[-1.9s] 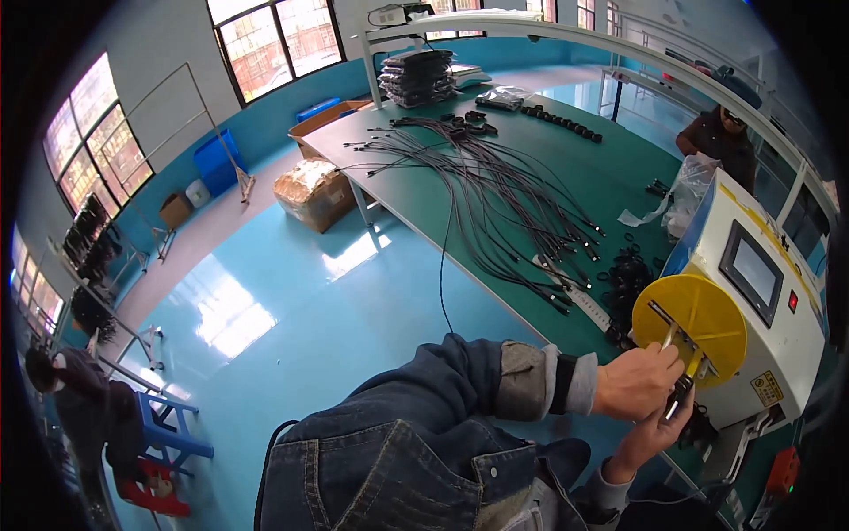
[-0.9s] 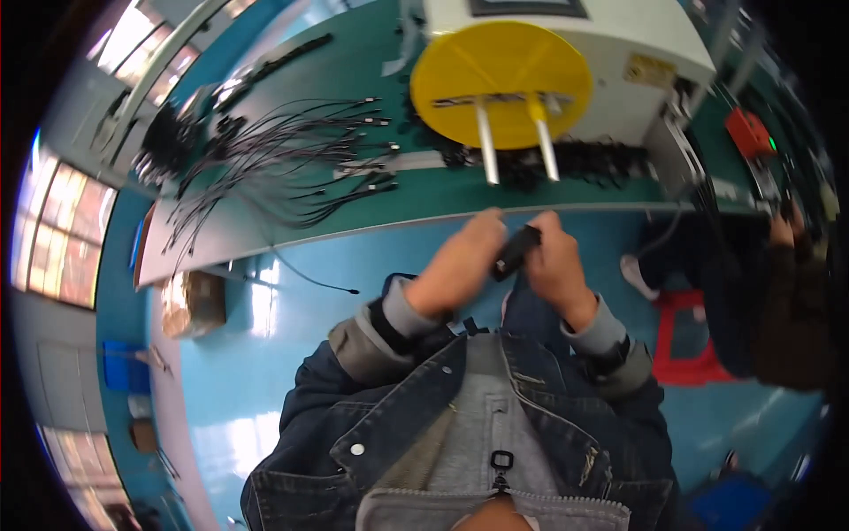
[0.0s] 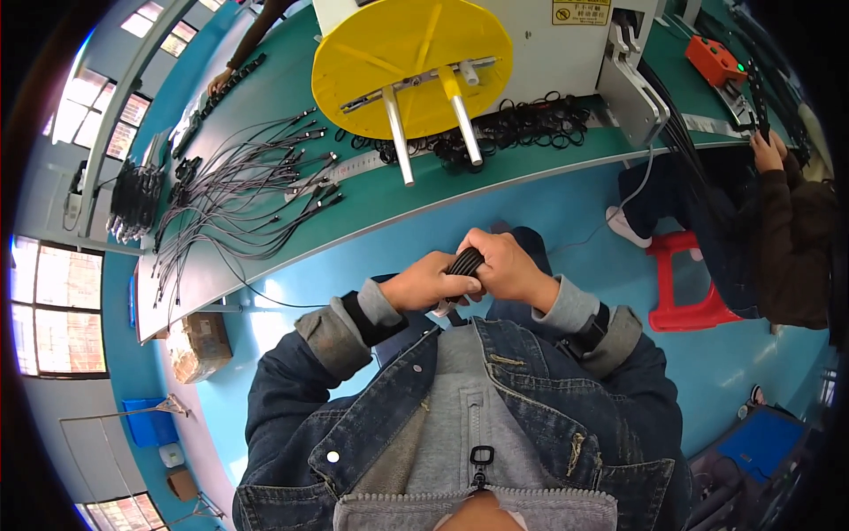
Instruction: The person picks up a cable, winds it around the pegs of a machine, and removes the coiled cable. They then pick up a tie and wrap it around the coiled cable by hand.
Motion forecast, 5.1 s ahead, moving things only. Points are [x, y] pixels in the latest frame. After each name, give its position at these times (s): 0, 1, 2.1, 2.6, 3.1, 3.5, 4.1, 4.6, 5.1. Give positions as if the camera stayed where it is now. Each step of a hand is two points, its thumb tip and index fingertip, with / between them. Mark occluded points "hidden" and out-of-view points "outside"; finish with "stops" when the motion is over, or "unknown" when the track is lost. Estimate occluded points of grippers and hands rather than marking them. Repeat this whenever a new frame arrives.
black cable: [464, 265] [470, 267] [453, 243] [419, 226] [409, 271] [408, 264] [390, 261] [415, 330] [417, 256]
black elastic tie: hidden hidden hidden [464, 210] [423, 310] [415, 243] [401, 254] hidden hidden
left hand: [478, 292]/[469, 296] [482, 287]/[474, 289] [475, 258]/[472, 260] [442, 233]/[448, 229] [423, 284]/[424, 276] [425, 276]/[424, 267] [408, 281]/[395, 261] [423, 332]/[417, 307] [422, 278]/[425, 249]
right hand: [464, 269]/[468, 253] [472, 258]/[472, 251] [578, 127]/[581, 123] [471, 200]/[473, 213] [434, 298]/[433, 308] [427, 266]/[405, 236] [396, 241]/[398, 230] [381, 345]/[395, 329] [408, 221]/[440, 239]

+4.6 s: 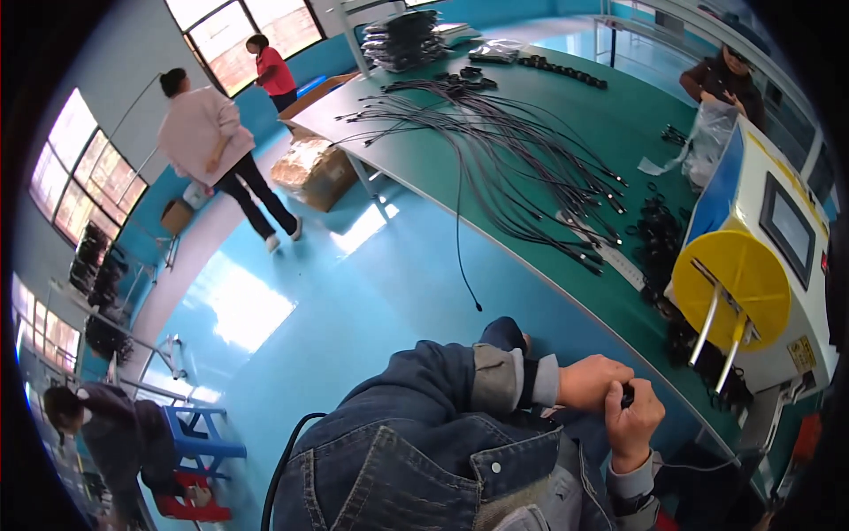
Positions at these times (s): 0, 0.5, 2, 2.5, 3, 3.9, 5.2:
black cable: [625, 394] [640, 348] [571, 329] hidden hidden hidden hidden
black cable: [459, 206] [459, 206] [459, 206] [459, 206] [486, 216] [706, 256] [700, 269]
left hand: [614, 398]/[628, 380] [630, 363]/[645, 348] [565, 353]/[551, 353] [467, 227]/[480, 230] [516, 247]/[521, 239] [751, 287]/[755, 281] [717, 280]/[728, 266]
right hand: [611, 383]/[627, 383] [662, 325]/[655, 352] [611, 369]/[619, 366] [612, 383]/[617, 382] [627, 347]/[642, 335] [764, 322]/[769, 320] [684, 400]/[687, 401]

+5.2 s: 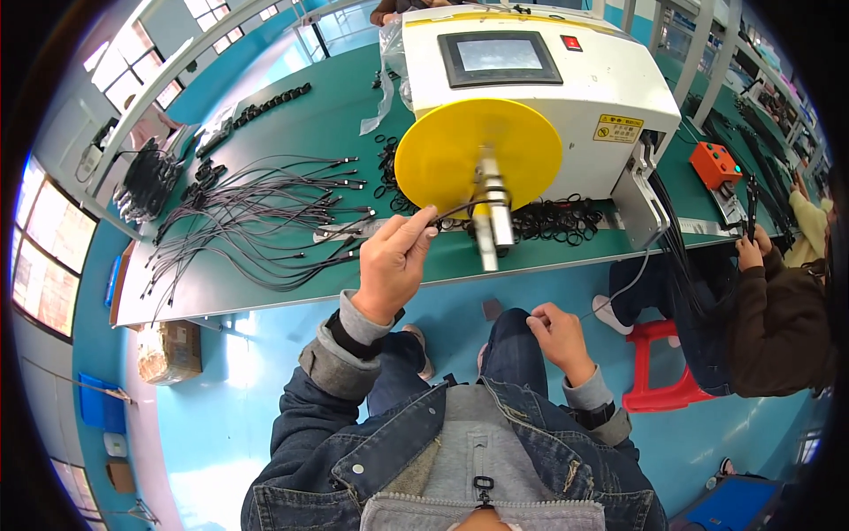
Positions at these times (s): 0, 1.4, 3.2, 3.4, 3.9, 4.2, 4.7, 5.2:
black cable: [431, 220] [486, 254] hidden [409, 381] [412, 383] [431, 396] [459, 331] [478, 329]
left hand: [432, 231]/[432, 210] [488, 272]/[449, 214] [472, 376]/[455, 357] [440, 388]/[422, 355] [428, 350]/[442, 373] [448, 373]/[446, 374] [475, 343]/[467, 349] [487, 346]/[481, 348]
right hand: [531, 320]/[537, 317] [489, 271]/[518, 203] [462, 358]/[486, 338] [444, 350]/[452, 341] [435, 353]/[436, 344] [443, 365]/[447, 353] [460, 322]/[466, 307] [470, 325]/[476, 314]

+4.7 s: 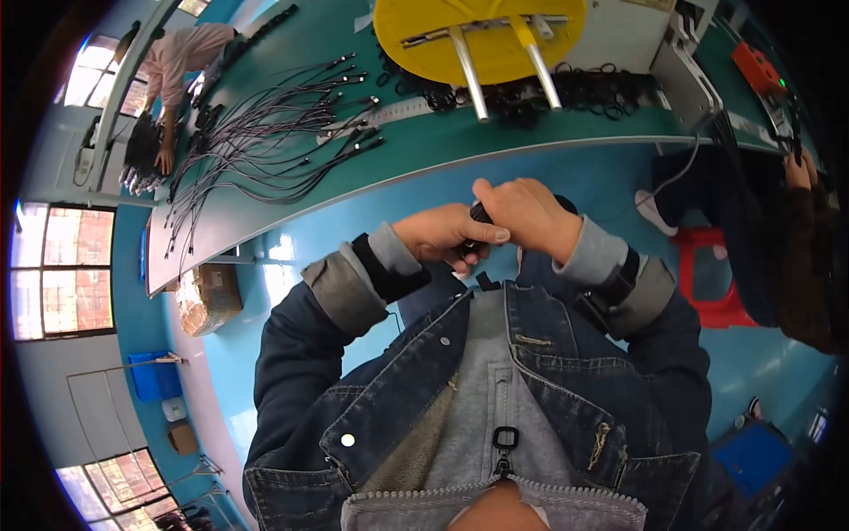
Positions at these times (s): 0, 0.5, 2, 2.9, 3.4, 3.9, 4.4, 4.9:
black cable: [478, 223] [492, 222] [428, 192] [438, 173] [467, 203] [431, 192] [438, 232] [273, 178]
black elastic tie: hidden hidden hidden [469, 193] [483, 195] [438, 190] hidden hidden
left hand: [503, 238]/[494, 246] [518, 242]/[510, 245] [463, 201]/[460, 205] [464, 186]/[464, 181] [487, 232]/[481, 222] [455, 217]/[465, 173] [454, 248]/[470, 243] [467, 299]/[458, 283]
right hand: [484, 214]/[489, 195] [495, 216]/[502, 203] [537, 87]/[532, 89] [480, 194]/[473, 198] [478, 214]/[462, 173] [486, 203]/[479, 194] [440, 212]/[453, 211] [424, 280]/[443, 274]

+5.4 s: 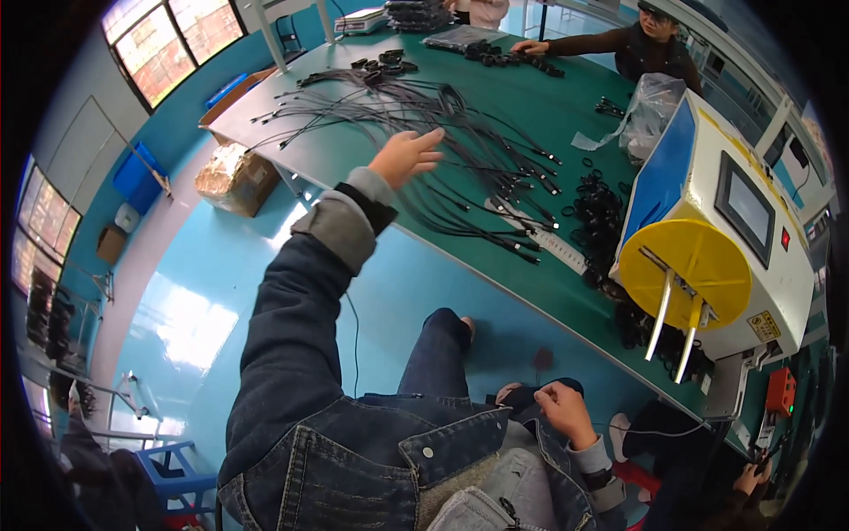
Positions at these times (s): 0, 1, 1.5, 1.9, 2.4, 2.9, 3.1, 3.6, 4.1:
black cable: hidden [454, 184] [470, 265] [665, 273] [679, 267] [677, 274] [695, 285] [708, 312] [733, 341]
left hand: [446, 168]/[445, 161] [503, 212]/[496, 213] [535, 333]/[537, 329] [693, 317]/[698, 308] [699, 286]/[701, 280] [693, 284]/[698, 272] [691, 291]/[699, 277] [675, 318]/[692, 301] [711, 352]/[739, 334]
right hand: [537, 397]/[540, 397] [575, 389]/[581, 377] [594, 381]/[609, 357] [724, 356]/[734, 352] [722, 317]/[729, 315] [685, 377]/[686, 375] [676, 384]/[676, 382] [657, 383]/[657, 381] [702, 374]/[706, 373]

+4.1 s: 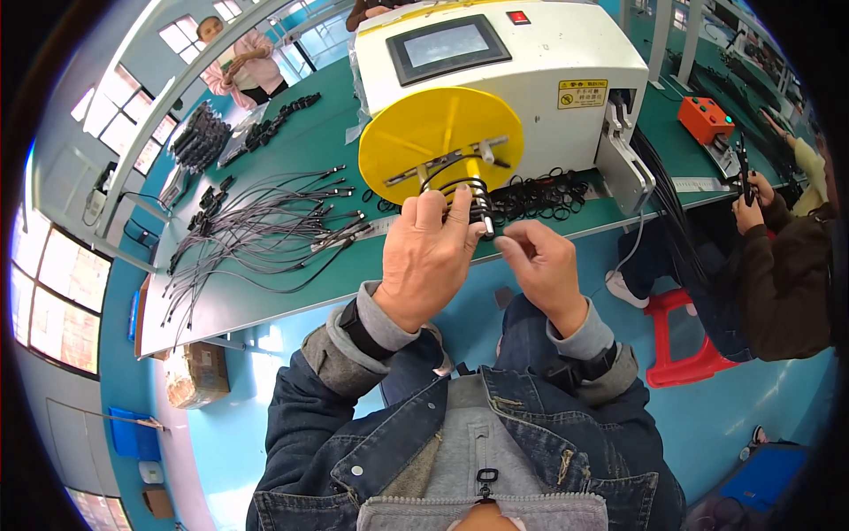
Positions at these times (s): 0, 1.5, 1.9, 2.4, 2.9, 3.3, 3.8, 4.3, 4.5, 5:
black cable: [474, 196] [461, 227] [473, 297] [459, 321] [469, 304] [464, 309] [459, 314] [471, 335] [468, 322] [471, 307]
left hand: [463, 228]/[466, 186] [449, 247]/[436, 224] [462, 313]/[447, 296] [448, 329]/[442, 311] [471, 308]/[468, 307] [476, 319]/[474, 325] [478, 334]/[453, 327] [485, 366]/[470, 362] [474, 353]/[465, 352] [482, 326]/[479, 331]
right hand: [503, 243]/[508, 237] [446, 237]/[466, 213] [457, 297]/[474, 279] [459, 314]/[467, 300] [477, 292]/[478, 279] [459, 310]/[465, 292] [453, 317]/[466, 298] [467, 334]/[472, 318] [464, 323]/[464, 312] [471, 310]/[470, 297]

